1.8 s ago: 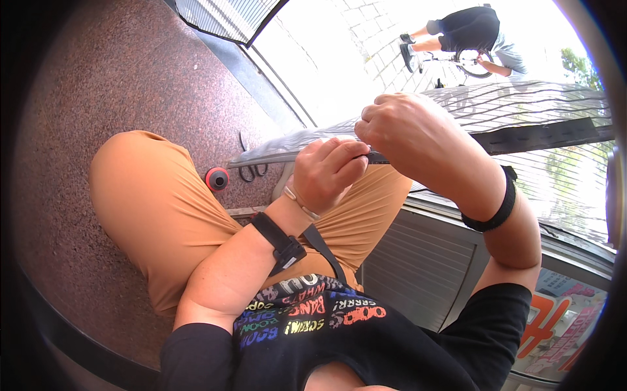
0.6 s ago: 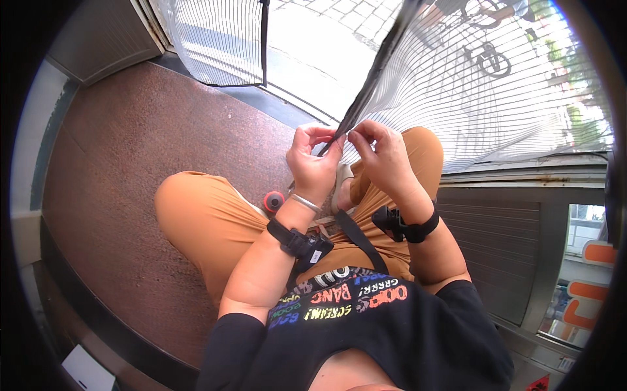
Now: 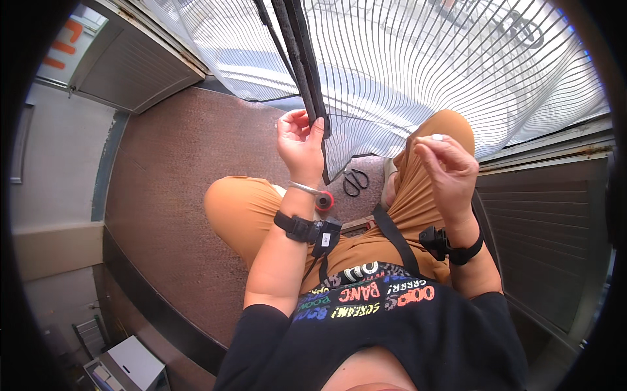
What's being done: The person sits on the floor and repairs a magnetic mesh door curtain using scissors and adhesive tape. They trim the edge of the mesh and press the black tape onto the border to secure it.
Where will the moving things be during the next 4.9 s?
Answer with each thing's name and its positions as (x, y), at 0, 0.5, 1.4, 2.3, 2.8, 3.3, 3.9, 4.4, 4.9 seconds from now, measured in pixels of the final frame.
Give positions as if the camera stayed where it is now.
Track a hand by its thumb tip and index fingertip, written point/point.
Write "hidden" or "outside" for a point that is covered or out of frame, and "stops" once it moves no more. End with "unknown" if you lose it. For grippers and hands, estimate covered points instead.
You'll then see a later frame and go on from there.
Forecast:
striped mesh curtain panel with black border: (411, 73) (409, 60) (425, 57) (425, 63) (416, 65) (410, 73) (405, 83) stops
sewing needle with thread: (414, 140) (430, 101) (368, 126) (368, 130) hidden hidden (353, 141) (350, 139) (350, 137)
left hand: (323, 119)/(304, 113) (322, 123)/(310, 112) (356, 132)/(357, 131) (354, 132)/(355, 134) (334, 120)/(334, 117) (326, 118)/(306, 104) (332, 119)/(330, 119) (334, 121)/(334, 121) (337, 125)/(332, 120)
right hand: (420, 148)/(419, 142) (438, 108)/(433, 104) (386, 131)/(391, 130) (383, 126)/(386, 129) (481, 122)/(472, 117) (554, 183)/(549, 176) (359, 146)/(355, 143) stops

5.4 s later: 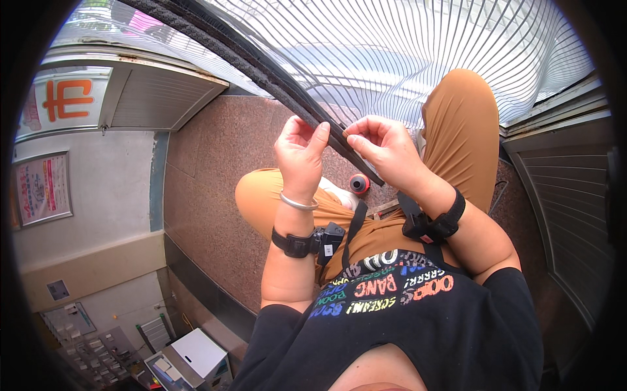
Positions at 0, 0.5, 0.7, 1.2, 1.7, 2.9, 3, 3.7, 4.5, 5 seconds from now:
striped mesh curtain panel with black border: (397, 57) (399, 54) (401, 54) (405, 55) (406, 52) (399, 53) (399, 53) (400, 54) (397, 49) (392, 40)
left hand: (326, 124)/(320, 119) (326, 123)/(322, 118) (327, 122)/(324, 117) (323, 116)/(327, 112) (321, 106)/(328, 108) (325, 114)/(334, 112) (325, 115)/(334, 113) (329, 118)/(334, 116) (334, 117)/(339, 114) (338, 122)/(341, 114)
right hand: (349, 139)/(346, 136) (345, 133)/(342, 132) (345, 131)/(342, 129) (348, 128)/(345, 126) (348, 132)/(348, 130) (357, 134)/(354, 131) (357, 134)/(354, 132) (358, 135)/(359, 127) (353, 127)/(356, 125) (346, 117)/(353, 110)

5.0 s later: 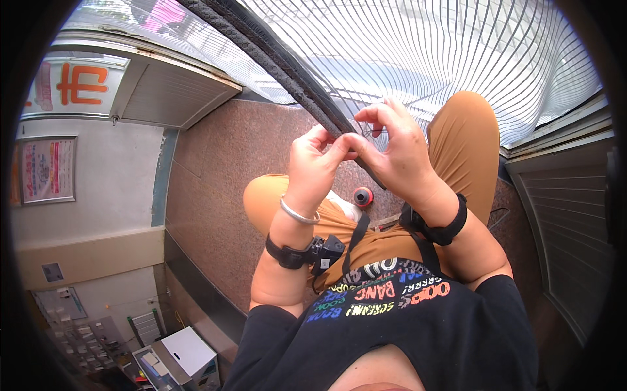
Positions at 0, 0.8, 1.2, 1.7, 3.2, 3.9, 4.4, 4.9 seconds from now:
striped mesh curtain panel with black border: (407, 61) (402, 62) (412, 54) (457, 42) (404, 62) (410, 61) (401, 76) (403, 78)
sewing needle with thread: (352, 137) (343, 132) (341, 116) (330, 55) hidden (382, 121) (344, 142) (346, 142)
left hand: (350, 136)/(353, 129) (345, 136)/(348, 131) (348, 125)/(347, 117) (358, 142)/(358, 130) (330, 133)/(332, 124) (323, 120)/(325, 113) stops
right hand: (358, 132)/(365, 125) (353, 134)/(356, 129) (349, 113)/(352, 111) (344, 48)/(340, 47) unknown

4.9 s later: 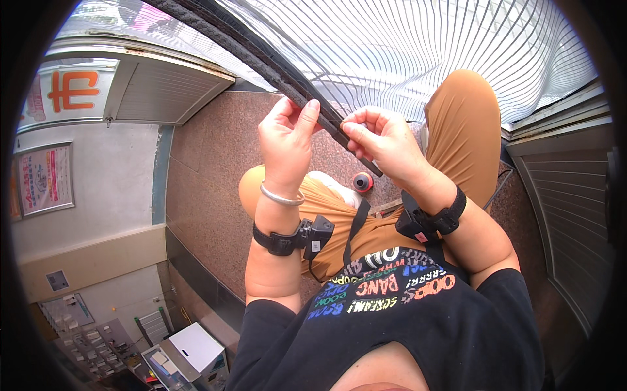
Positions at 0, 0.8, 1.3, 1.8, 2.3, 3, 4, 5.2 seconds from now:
sewing needle with thread: (340, 123) (337, 124) (338, 125) (335, 122) (330, 110) (330, 122) hidden (337, 123)
left hand: (313, 101)/(318, 99) (319, 106)/(317, 101) (316, 106)/(317, 101) (319, 106)/(319, 101) (325, 108)/(323, 102) (309, 98)/(307, 96) (314, 100)/(305, 95) (322, 106)/(315, 100)
right hand: (344, 126)/(343, 127) (343, 128)/(338, 126) (345, 128)/(339, 131) (342, 126)/(338, 126) (337, 114)/(334, 120) (336, 128)/(336, 125) (344, 128)/(345, 123) (342, 128)/(342, 124)

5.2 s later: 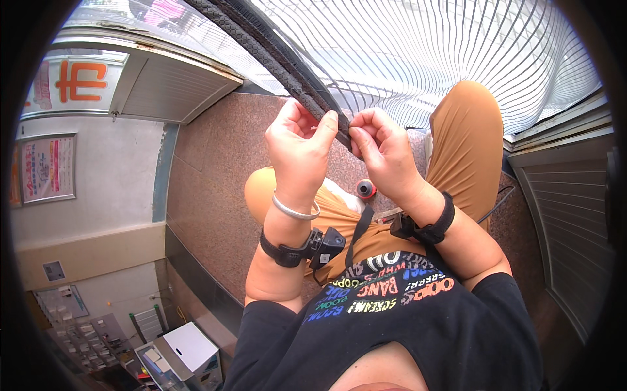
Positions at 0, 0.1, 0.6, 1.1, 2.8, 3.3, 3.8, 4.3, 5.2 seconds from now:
striped mesh curtain panel with black border: (407, 57) (406, 56) (406, 50) (404, 35) (390, 59) (414, 44) (413, 36) (437, 26) (450, 30)
left hand: (335, 111)/(328, 105) (335, 111)/(328, 105) (337, 112)/(332, 106) (335, 113)/(331, 105) (340, 115)/(338, 101) (332, 108)/(333, 97) (342, 113)/(341, 99) (414, 147)/(412, 115) (426, 167)/(427, 133)
right hand: (353, 133)/(352, 130) (351, 132)/(352, 129) (352, 128)/(355, 124) (367, 113)/(374, 105) outside/(288, 3) unknown

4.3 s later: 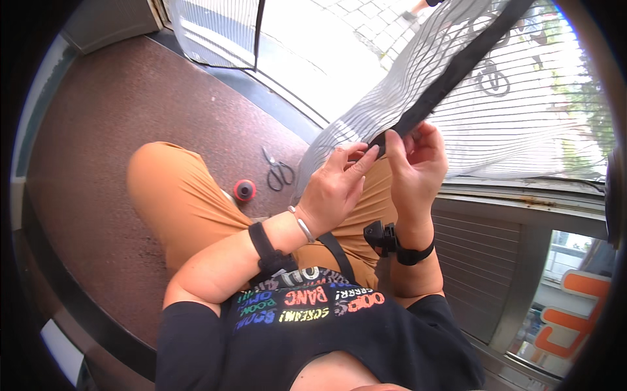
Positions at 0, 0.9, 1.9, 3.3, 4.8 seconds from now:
striped mesh curtain panel with black border: (451, 103) (453, 109) (460, 110) (421, 106) (414, 108)
sewing needle with thread: hidden hidden hidden (347, 156) (337, 148)
left hand: (360, 174)/(378, 149) (360, 194)/(381, 168) (367, 191)/(380, 154) (324, 96)/(326, 94) (324, 110)/(322, 97)
right hand: (387, 134)/(405, 124) (455, 159)/(445, 147) (408, 165)/(416, 151) (353, 163)/(344, 166) (344, 161)/(330, 150)

